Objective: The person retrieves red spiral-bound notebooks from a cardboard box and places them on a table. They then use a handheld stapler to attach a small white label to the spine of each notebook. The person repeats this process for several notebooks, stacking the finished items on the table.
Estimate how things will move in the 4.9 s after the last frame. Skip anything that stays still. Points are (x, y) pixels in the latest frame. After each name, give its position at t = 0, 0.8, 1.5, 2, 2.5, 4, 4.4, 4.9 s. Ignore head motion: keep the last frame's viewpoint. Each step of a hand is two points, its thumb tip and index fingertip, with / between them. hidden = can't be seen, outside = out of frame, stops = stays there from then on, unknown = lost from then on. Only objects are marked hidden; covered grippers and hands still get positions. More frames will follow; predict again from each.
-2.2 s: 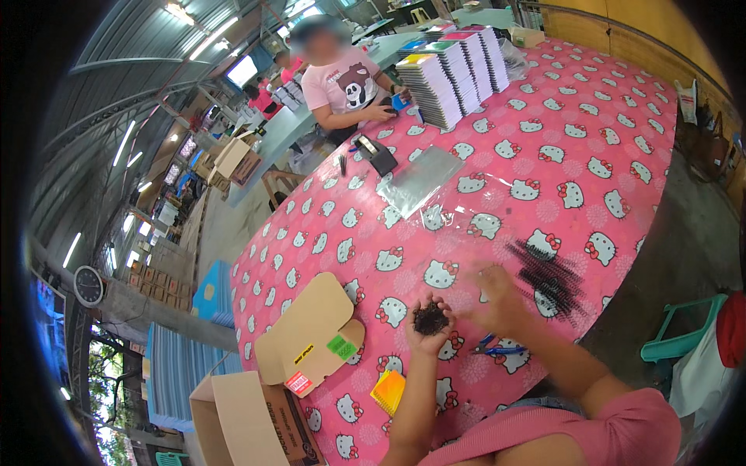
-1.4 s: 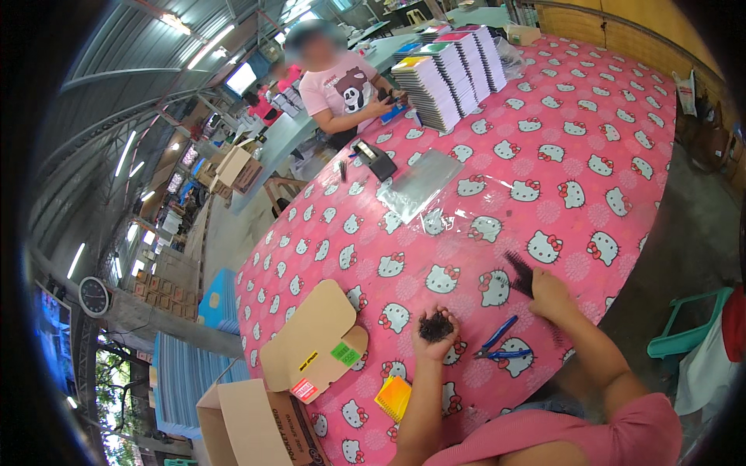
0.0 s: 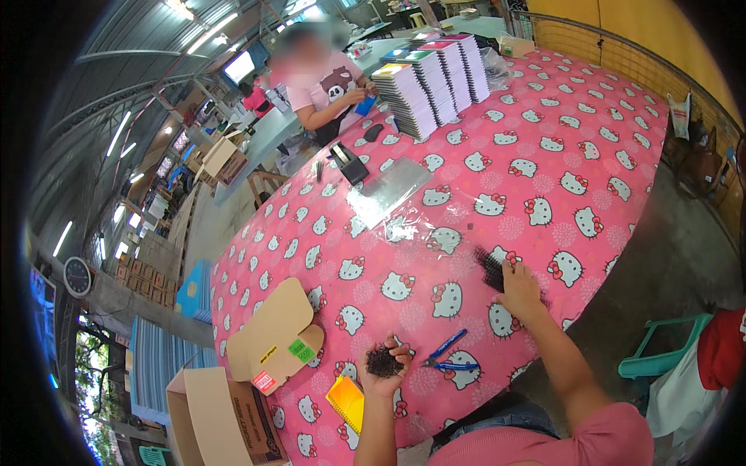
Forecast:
handful of black coil scraps: (382, 362) (387, 411) outside outside hidden hidden hidden hidden
bundle of black spiral coils: (495, 273) (515, 285) hidden hidden hidden hidden hidden hidden
left hand: (371, 346)/(385, 334) (371, 395)/(380, 385) outside unknown
right hand: (497, 299)/(508, 261) (466, 328)/(473, 287) (420, 462)/(409, 462) outside unknown

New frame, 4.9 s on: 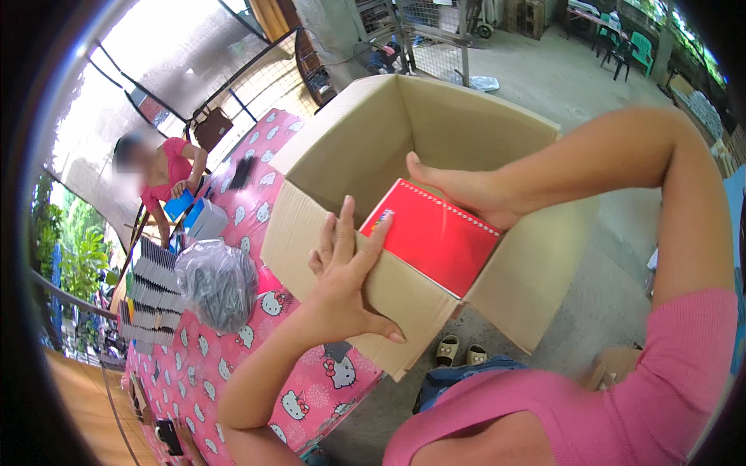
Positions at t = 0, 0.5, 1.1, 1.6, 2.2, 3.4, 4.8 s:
large open cardboard box: (414, 216) (410, 201) (402, 198) (396, 189) (448, 272) stops
stack of red notebooks: (431, 236) (447, 230) (445, 231) (442, 235) (434, 241) (411, 155) (471, 175)
left hand: (397, 339)/(390, 221) (416, 322)/(407, 214) (419, 325)/(407, 227) (408, 241)/(390, 158) (406, 243)/(429, 220) (357, 118)/(399, 128) (389, 101)/(475, 120)
right hand: (413, 158)/(398, 228) (403, 167)/(407, 216) (406, 176)/(409, 228) (411, 174)/(407, 227) (410, 168)/(392, 211) (436, 109)/(390, 151) (522, 69)/(423, 118)

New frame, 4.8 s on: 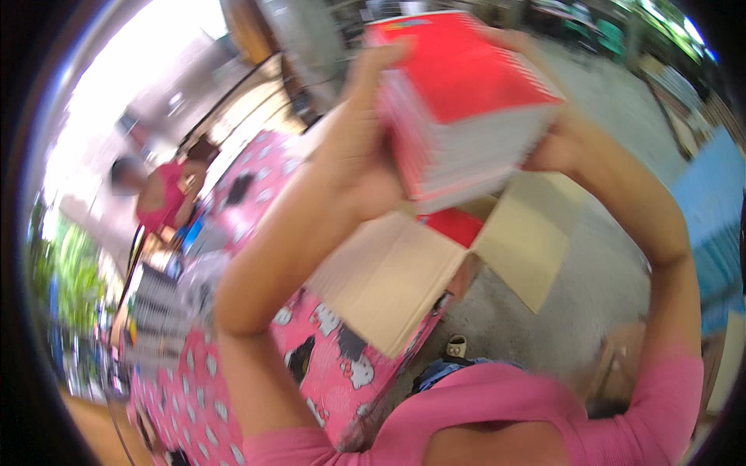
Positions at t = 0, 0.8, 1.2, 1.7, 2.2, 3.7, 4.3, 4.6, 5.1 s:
stack of red notebooks: (464, 99) (582, 426) outside outside hidden hidden hidden hidden hidden
left hand: (411, 33)/(460, 66) (574, 432)/(542, 382) (562, 462)/(564, 448) outside unknown
right hand: (484, 24)/(422, 74) (621, 394)/(565, 376) (578, 462)/(557, 446) outside unknown

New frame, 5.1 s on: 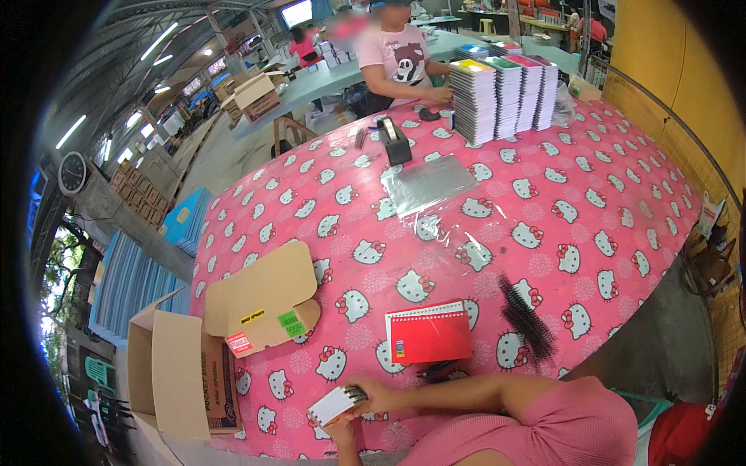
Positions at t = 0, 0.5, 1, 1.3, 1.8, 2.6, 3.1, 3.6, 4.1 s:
small stack of yellow notebooks: (336, 404) (334, 411) (334, 406) (341, 408) outside hidden hidden hidden hidden
left hand: (348, 416)/(331, 404) (353, 416)/(334, 400) (354, 410)/(341, 396) (357, 416)/(334, 406) outside unknown
right hand: (353, 419)/(341, 393) (352, 419)/(342, 396) (352, 414)/(341, 390) (358, 425)/(346, 396) outside unknown

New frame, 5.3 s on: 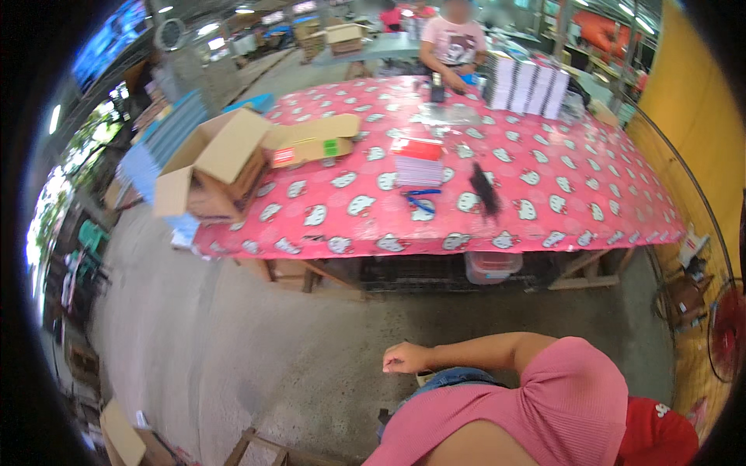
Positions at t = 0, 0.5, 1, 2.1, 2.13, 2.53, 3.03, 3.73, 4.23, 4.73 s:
single black spiral coil: hidden hidden hidden hidden hidden (482, 182) (451, 148) (446, 142) (439, 136) hidden
right hand: (385, 373)/(387, 370) (407, 301)/(408, 299) (448, 168)/(455, 172) (440, 161)/(446, 152) (449, 163)/(456, 154) (485, 187)/(492, 189) (454, 148)/(456, 144) (444, 146)/(443, 142) (439, 139)/(443, 135) (432, 140)/(437, 137)

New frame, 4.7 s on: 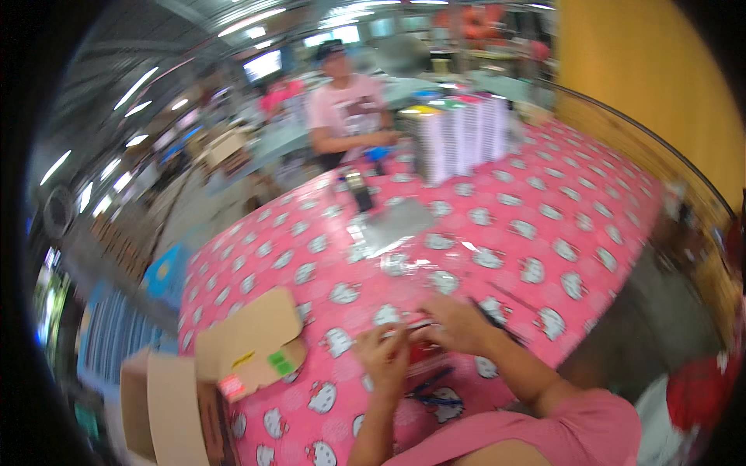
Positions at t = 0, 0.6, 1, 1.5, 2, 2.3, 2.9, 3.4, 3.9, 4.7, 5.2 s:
single red notebook: (414, 332) (402, 340) (394, 345) (409, 336) (399, 338) (399, 334) (391, 339) (387, 333) (387, 334) (390, 335) (387, 341)
single black spiral coil: hidden hidden hidden (420, 326) (404, 328) (404, 323) (394, 329) (386, 324) (384, 323) (386, 325) (385, 331)
left hand: (407, 335)/(403, 326) (405, 327)/(394, 316) (400, 331)/(392, 321) (406, 341)/(400, 331) (414, 336)/(400, 316) (409, 335)/(391, 312) (387, 338)/(368, 319) (381, 332)/(366, 322) (384, 334)/(369, 321) (381, 334)/(375, 323) (380, 336)/(375, 328)
right hand: (419, 328)/(421, 318) (393, 323)/(396, 307) (390, 324)/(392, 315) (426, 335)/(427, 321) (428, 341)/(427, 328) (422, 339)/(420, 327) (409, 346)/(408, 325) (400, 341)/(400, 320) (391, 325)/(390, 314) (397, 323)/(393, 318) (397, 335)/(394, 322)

